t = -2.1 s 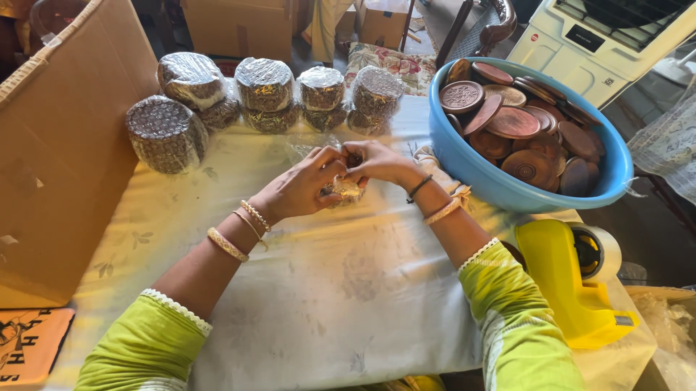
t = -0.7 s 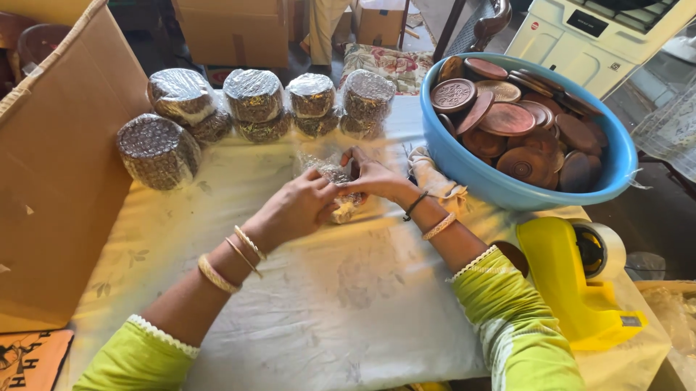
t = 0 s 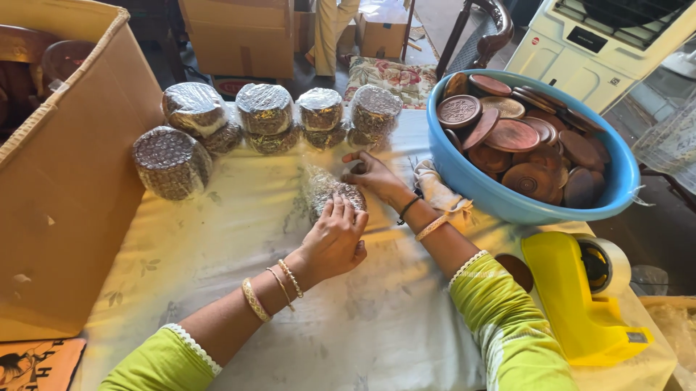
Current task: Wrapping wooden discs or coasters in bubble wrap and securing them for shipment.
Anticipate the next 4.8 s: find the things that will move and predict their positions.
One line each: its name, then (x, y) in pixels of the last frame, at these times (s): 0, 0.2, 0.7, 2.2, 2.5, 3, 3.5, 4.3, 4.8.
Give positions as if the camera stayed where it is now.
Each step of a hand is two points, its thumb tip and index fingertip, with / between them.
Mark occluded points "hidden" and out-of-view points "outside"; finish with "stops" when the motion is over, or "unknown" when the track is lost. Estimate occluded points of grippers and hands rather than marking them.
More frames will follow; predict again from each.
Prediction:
small round wooden piece in bubble wrap: (338, 202) (339, 201) (339, 201) (325, 207) (326, 206) (324, 205) (324, 206) (335, 207) (336, 207)
left hand: (359, 242)/(354, 213) (358, 242)/(354, 213) (360, 242)/(356, 213) (308, 163)/(308, 167) (328, 159)/(332, 147) (329, 157)/(311, 157) (317, 164)/(317, 155) (334, 210)/(338, 196) (336, 219)/(333, 179)
right hand: (342, 177)/(344, 159) (352, 160)/(357, 150) (346, 178)/(350, 157) (332, 219)/(336, 206) (332, 221)/(338, 208) (333, 219)/(339, 206) (332, 219)/(338, 205) (336, 222)/(342, 195) (335, 222)/(346, 201)

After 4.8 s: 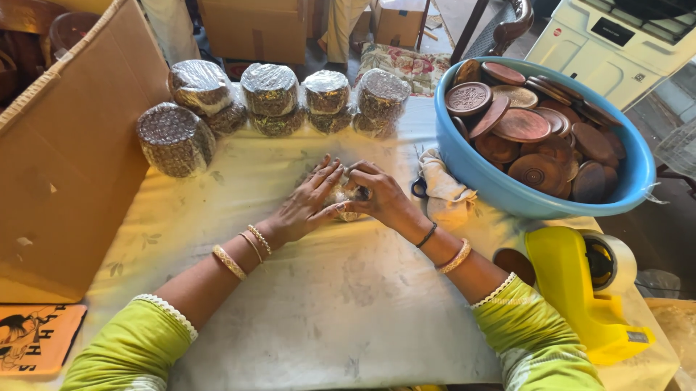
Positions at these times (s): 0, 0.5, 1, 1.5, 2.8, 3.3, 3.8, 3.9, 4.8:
left hand: (342, 206)/(340, 166) (333, 178)/(327, 158) (330, 157)/(325, 147) (330, 162)/(314, 161) (330, 154)/(318, 144) (333, 155)/(321, 144) (331, 158)/(308, 152) (326, 162)/(311, 159) (332, 187)/(334, 182)
right hand: (340, 209)/(353, 188) (339, 211)/(355, 172) (339, 213)/(336, 176) (336, 213)/(334, 174) (335, 187)/(344, 177) (335, 189)/(337, 176) (334, 189)/(331, 173) (334, 189)/(332, 174) (341, 192)/(339, 155)

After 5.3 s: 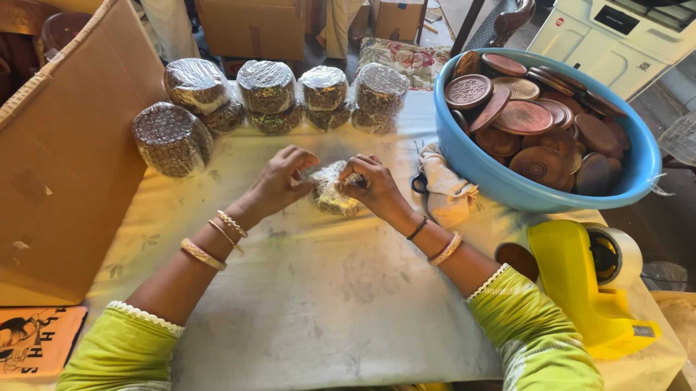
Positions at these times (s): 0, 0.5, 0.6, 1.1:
left hand: (315, 182)/(315, 162) (328, 186)/(327, 179) (332, 195)/(333, 186) (343, 201)/(343, 189)
right hand: (341, 189)/(344, 179) (342, 189)/(346, 177) (341, 190)/(346, 179) (356, 214)/(346, 190)

